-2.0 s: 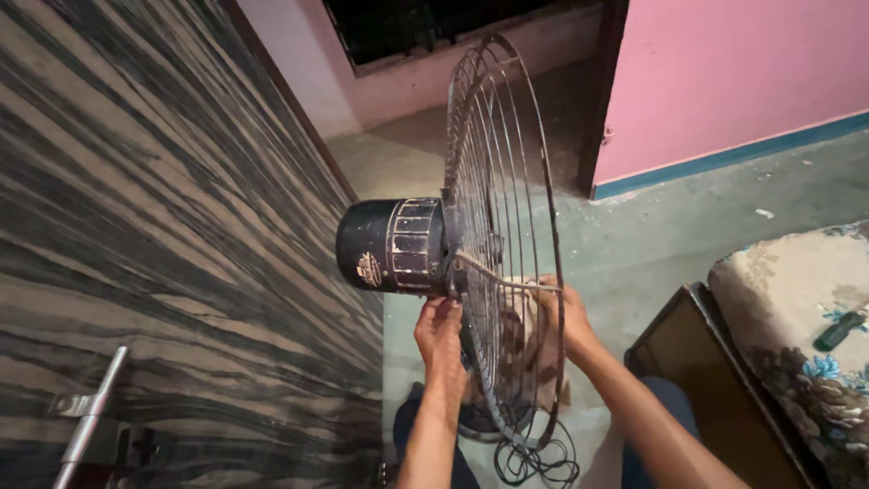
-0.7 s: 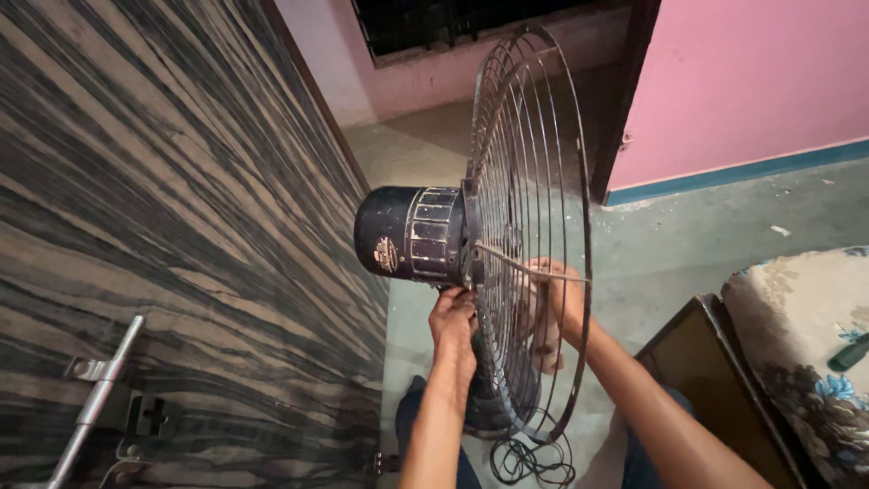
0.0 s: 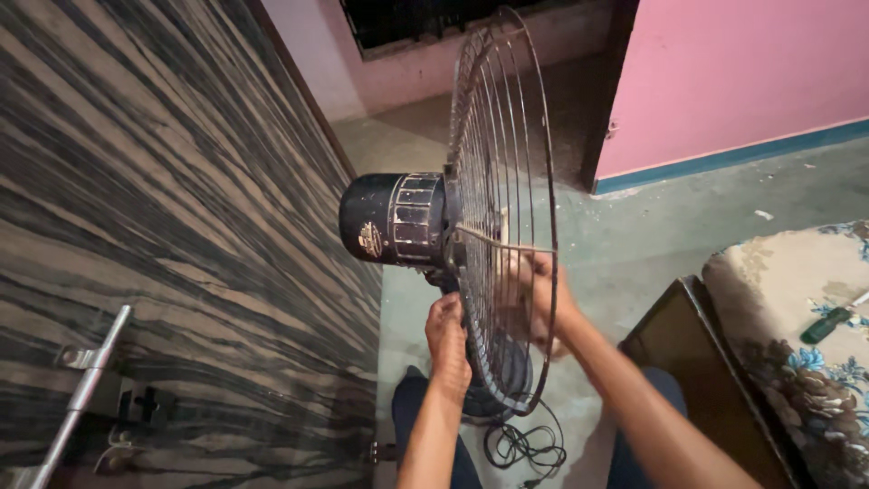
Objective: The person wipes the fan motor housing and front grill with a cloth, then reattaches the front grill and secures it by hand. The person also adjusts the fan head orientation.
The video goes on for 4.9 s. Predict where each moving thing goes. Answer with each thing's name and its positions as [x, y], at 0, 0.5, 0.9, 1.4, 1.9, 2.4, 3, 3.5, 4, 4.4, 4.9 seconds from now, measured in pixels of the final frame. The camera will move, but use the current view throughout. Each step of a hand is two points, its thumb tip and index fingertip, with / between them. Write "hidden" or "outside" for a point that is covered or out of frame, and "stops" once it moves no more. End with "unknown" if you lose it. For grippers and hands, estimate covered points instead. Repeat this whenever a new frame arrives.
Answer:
black pedestal fan with wire grill: [459, 225] [464, 218] [470, 219] [473, 220] [472, 223] [477, 226] [466, 225] [475, 224] [462, 215] [458, 215] [466, 214]
beige cleaning cloth: [527, 299] [531, 353] [527, 339] [517, 351] [502, 344] [517, 335] [506, 335] [507, 341] [492, 333] [533, 328] [549, 248]
left hand: [456, 300]/[458, 293] [444, 301]/[438, 283] [452, 287]/[441, 266] [452, 254]/[452, 234] [445, 254]/[452, 234] [446, 247]/[436, 202] [449, 247]/[440, 204] [453, 244]/[448, 206] [450, 234]/[445, 216] [458, 241]/[439, 219] [467, 241]/[440, 234]
right hand: [510, 265]/[507, 254] [536, 279]/[526, 278] [508, 274]/[499, 263] [486, 275]/[481, 260] [471, 269]/[469, 262] [487, 256]/[483, 239] [488, 264]/[475, 251] [480, 256]/[480, 244] [464, 251]/[472, 225] [539, 224]/[537, 218] [494, 181]/[492, 175]

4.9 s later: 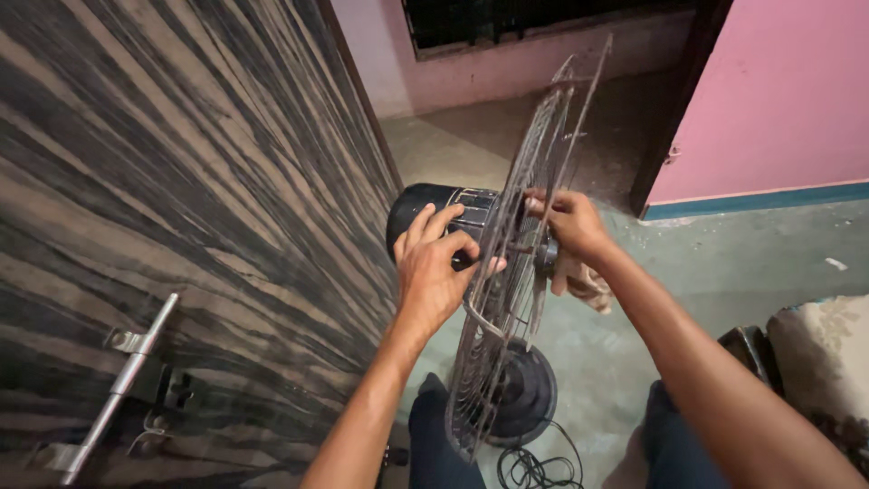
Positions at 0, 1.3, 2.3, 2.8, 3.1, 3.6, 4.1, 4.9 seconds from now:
beige cleaning cloth: [581, 280] [576, 280] [514, 387] [486, 395] [477, 375] stops
left hand: [498, 267]/[470, 257] [475, 266]/[475, 258] [479, 266]/[470, 261] [491, 259]/[467, 263] stops
right hand: [529, 205]/[527, 199] [528, 207]/[524, 188] [507, 281]/[522, 268] [495, 380]/[507, 296] [436, 359]/[472, 301] [456, 373]/[474, 309] stops

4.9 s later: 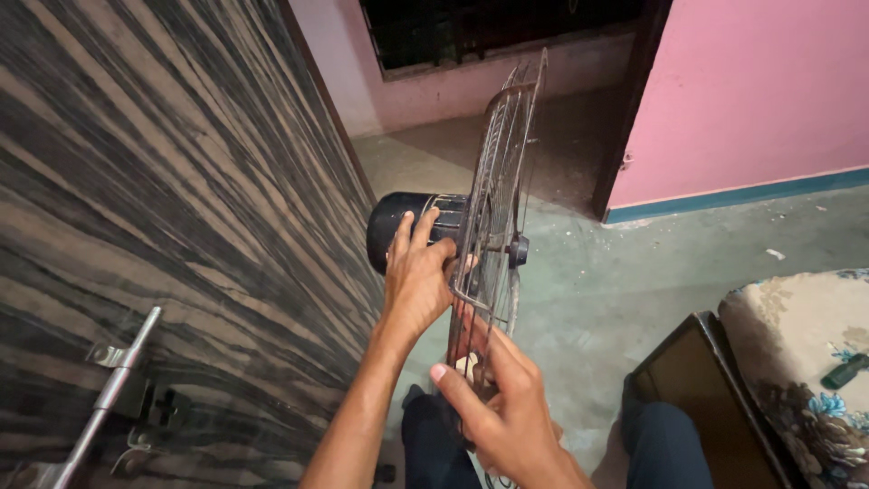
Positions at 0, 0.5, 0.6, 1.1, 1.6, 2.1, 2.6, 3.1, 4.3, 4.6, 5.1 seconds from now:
beige cleaning cloth: [470, 372] [472, 373] [471, 374] [486, 409] [541, 422] [567, 405] [564, 381] [560, 392] [698, 333] [694, 321] [763, 352]
left hand: [468, 261]/[452, 256] [475, 274]/[453, 265] [474, 275]/[452, 266] [474, 270]/[455, 261] [474, 268]/[455, 260] [469, 266]/[456, 261] [476, 270]/[452, 265] [467, 270]/[453, 268] [700, 370]/[704, 279] [677, 273]/[684, 235] [754, 338]/[744, 307]
right hand: [443, 371]/[462, 309] [440, 376]/[454, 317] [439, 377]/[456, 318] [477, 380]/[480, 324] [531, 333]/[522, 320] [576, 329]/[568, 305] [566, 302]/[557, 285] [547, 302]/[535, 284] [736, 248]/[722, 227] [731, 305]/[793, 248] [815, 348]/[817, 326]

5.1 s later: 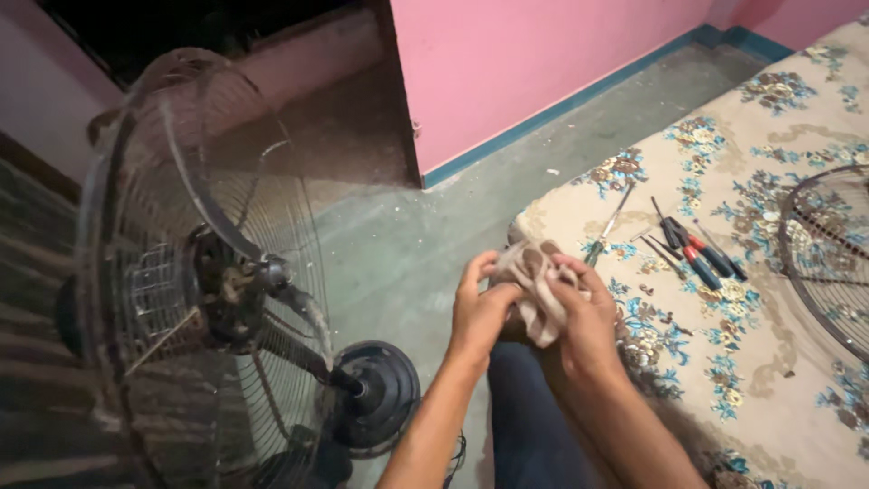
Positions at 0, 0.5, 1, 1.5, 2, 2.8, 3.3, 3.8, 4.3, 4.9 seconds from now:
black pedestal fan with wire grill: [210, 285] [210, 285] [210, 285] [210, 285] [210, 285] [210, 285] [240, 270] [233, 269] [223, 269] [211, 276]
beige cleaning cloth: [535, 285] [548, 261] [562, 247] [551, 241] stops
small metal screw: hidden hidden [641, 294] [613, 254] [510, 275] [303, 320] hidden hidden hidden hidden
left hand: [513, 282]/[502, 256] [547, 254]/[526, 237] [567, 242]/[576, 214] [596, 255]/[602, 236] [487, 284]/[485, 264] [47, 438]/[59, 408] [205, 317]/[210, 302] [196, 320]/[197, 306] [188, 321]/[184, 306] [183, 323]/[178, 308]
right hand: [551, 276]/[553, 255] [605, 279]/[601, 264] [641, 299]/[639, 291] [630, 269]/[626, 259] [539, 277]/[529, 261] [324, 316]/[306, 305] [286, 291]/[279, 266] [270, 285]/[268, 251] [254, 286]/[255, 233] [248, 299]/[231, 251]

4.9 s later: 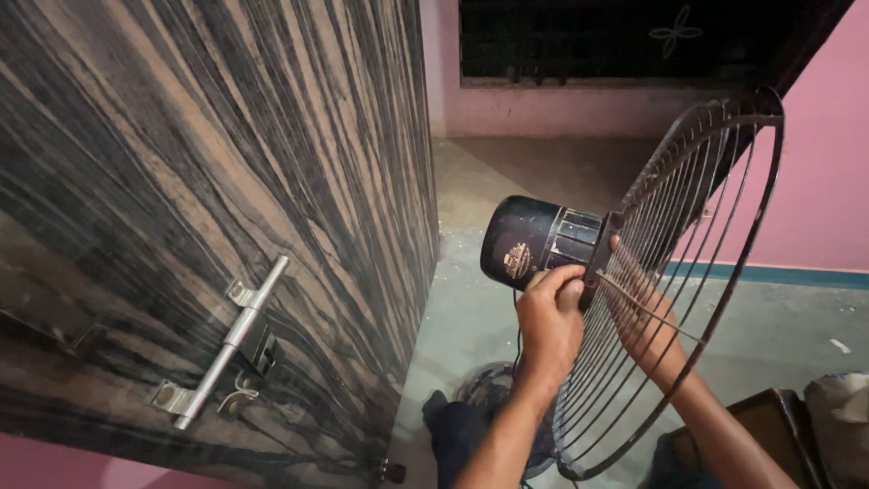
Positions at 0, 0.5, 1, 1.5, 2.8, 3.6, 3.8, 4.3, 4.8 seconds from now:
right hand: [609, 291]/[615, 246] [611, 296]/[603, 267] [619, 306]/[615, 255] [603, 316]/[610, 264] [594, 315]/[603, 251] stops

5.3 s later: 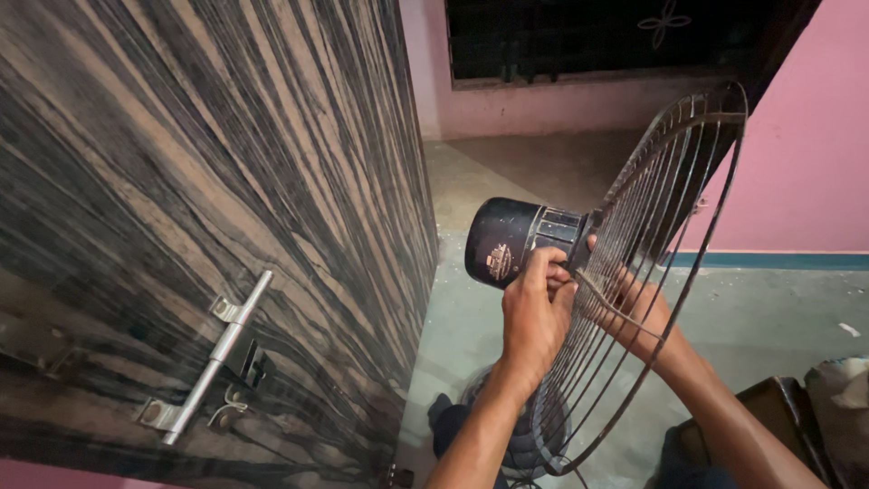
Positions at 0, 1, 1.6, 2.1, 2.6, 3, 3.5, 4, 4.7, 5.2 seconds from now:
left hand: [571, 284]/[562, 255] [562, 287]/[561, 266] [570, 282]/[560, 277] [566, 284]/[562, 275] [566, 284]/[566, 267] [566, 283]/[565, 269] [568, 283]/[563, 271] [568, 281]/[564, 273] [568, 278]/[567, 267] [560, 276]/[555, 247]
right hand: [591, 310]/[595, 243] [587, 306]/[595, 242] [580, 305]/[591, 247] [581, 306]/[589, 254] [583, 305]/[588, 267] [582, 304]/[586, 256] [584, 304]/[592, 243] stops

